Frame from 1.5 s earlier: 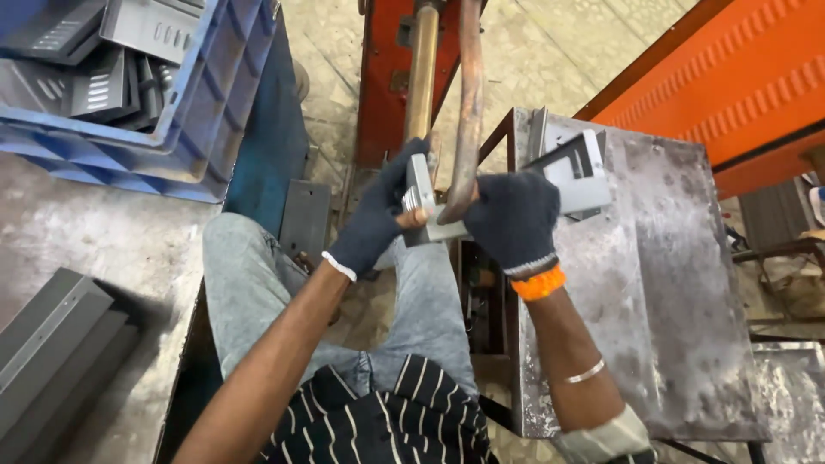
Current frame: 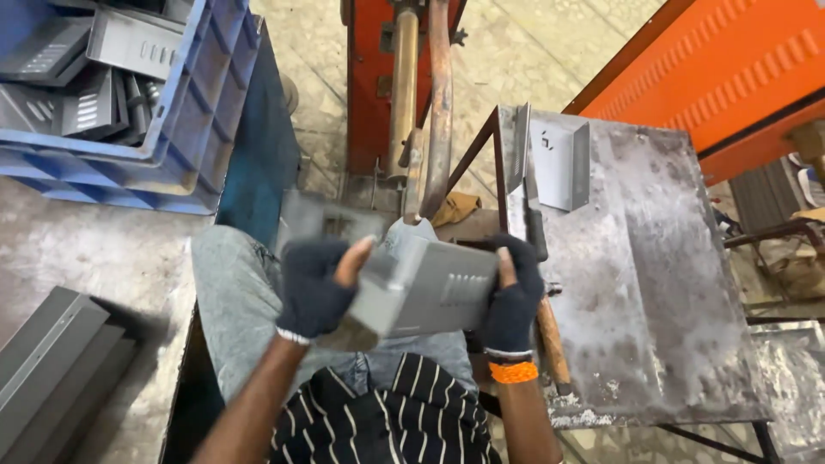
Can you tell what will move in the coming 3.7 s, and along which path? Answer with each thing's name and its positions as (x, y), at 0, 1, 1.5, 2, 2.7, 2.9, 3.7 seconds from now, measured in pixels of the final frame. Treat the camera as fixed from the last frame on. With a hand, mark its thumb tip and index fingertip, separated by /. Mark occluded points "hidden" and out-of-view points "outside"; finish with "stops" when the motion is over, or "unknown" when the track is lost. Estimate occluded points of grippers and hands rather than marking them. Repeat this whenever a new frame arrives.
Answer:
grey sheet-metal housing: (387, 277) (346, 173) (361, 160) (357, 168) (600, 310) (653, 322) (662, 326)
metal file with black handle: (531, 193) (531, 193) (531, 193) (531, 193) (531, 193) (531, 193) (559, 178)
left hand: (363, 248)/(357, 265) (380, 188)/(380, 186) (400, 160)/(396, 156) (403, 174)/(393, 170) (633, 329)/(644, 315) (634, 325)/(647, 308) (381, 199)/(389, 216)
right hand: (493, 247)/(484, 246) (411, 228)/(446, 169) (437, 189)/(448, 157) (479, 194)/(452, 185) (714, 319)/(677, 338) (641, 326)/(638, 336) (533, 216)/(534, 212)

